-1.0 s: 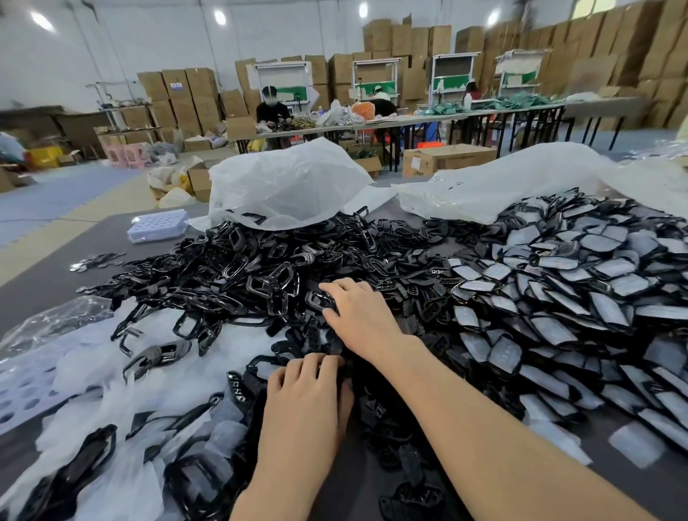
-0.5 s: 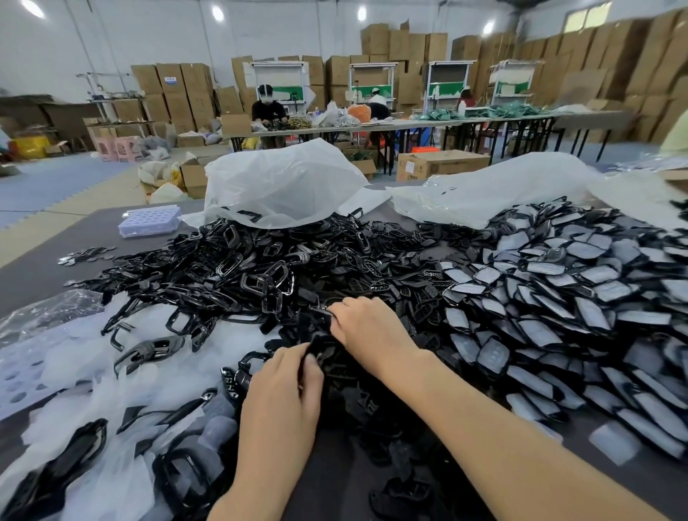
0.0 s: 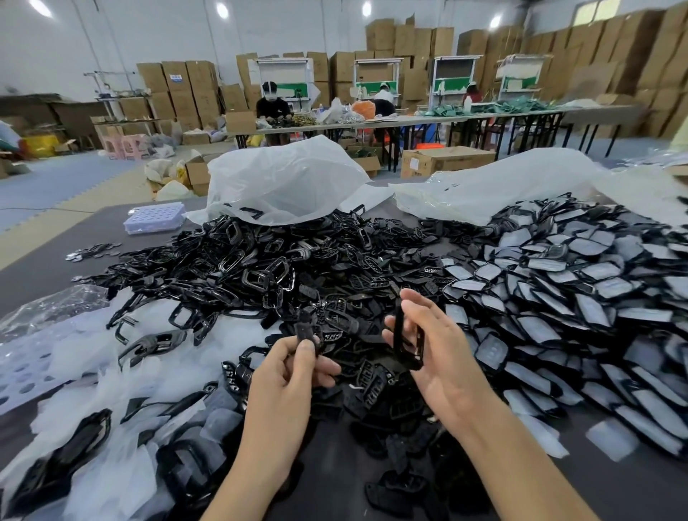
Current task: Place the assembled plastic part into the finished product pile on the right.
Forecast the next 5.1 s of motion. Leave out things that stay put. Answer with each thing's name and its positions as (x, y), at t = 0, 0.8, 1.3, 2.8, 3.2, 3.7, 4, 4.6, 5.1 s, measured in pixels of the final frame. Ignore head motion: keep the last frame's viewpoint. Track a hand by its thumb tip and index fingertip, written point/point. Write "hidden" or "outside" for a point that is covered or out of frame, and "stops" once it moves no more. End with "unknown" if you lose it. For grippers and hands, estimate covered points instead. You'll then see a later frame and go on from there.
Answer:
black plastic frame: (409, 335) (365, 331) (343, 346) (379, 326) (361, 329) (353, 338) (373, 325) (364, 336) (349, 351)
black plastic button insert: (305, 334) (324, 348) (333, 346) (368, 321) (355, 325) (345, 335) (365, 321) (355, 334) hidden
translucent plastic cover: hidden hidden hidden (252, 302) (331, 341) (329, 364) (331, 371) (355, 369) (334, 354)
left hand: (306, 341)/(321, 349) (310, 343)/(320, 335) (320, 344)/(320, 340) (244, 300)/(245, 281) (325, 346)/(322, 338) (331, 358)/(335, 345) (318, 356)/(338, 348) (336, 364)/(352, 351) (318, 350)/(319, 350)
right hand: (398, 306)/(395, 295) (379, 325)/(356, 319) (352, 338)/(330, 331) (378, 324)/(376, 315) (361, 329)/(352, 319) (354, 339)/(345, 329) (370, 328)/(369, 318) (362, 335)/(366, 322) (336, 351)/(342, 342)

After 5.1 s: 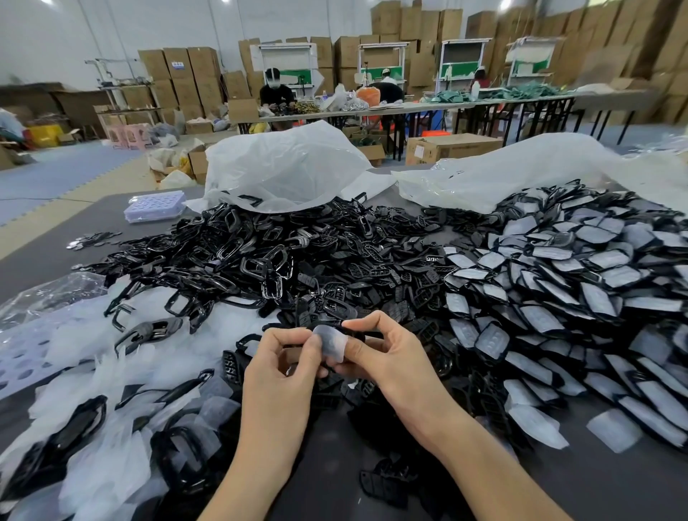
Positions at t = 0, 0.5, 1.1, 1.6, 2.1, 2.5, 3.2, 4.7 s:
black plastic frame: (346, 339) (338, 337) (344, 341) (357, 348) (370, 347) (372, 340) (360, 351) (340, 344)
translucent plastic cover: (331, 343) (333, 337) (339, 341) (353, 347) (368, 346) (364, 337) (356, 352) (334, 345)
left hand: (315, 339)/(316, 339) (316, 339)/(327, 334) (325, 345)/(347, 327) (334, 348)/(360, 325) (344, 367)/(363, 339) (360, 383)/(386, 349) (323, 359)/(339, 342) (319, 345)/(331, 336)
right hand: (333, 339)/(340, 331) (340, 333)/(335, 325) (341, 332)/(334, 327) (338, 344)/(341, 338) (353, 331)/(382, 343) (358, 327)/(387, 340) (352, 336)/(371, 344) (341, 336)/(335, 332)

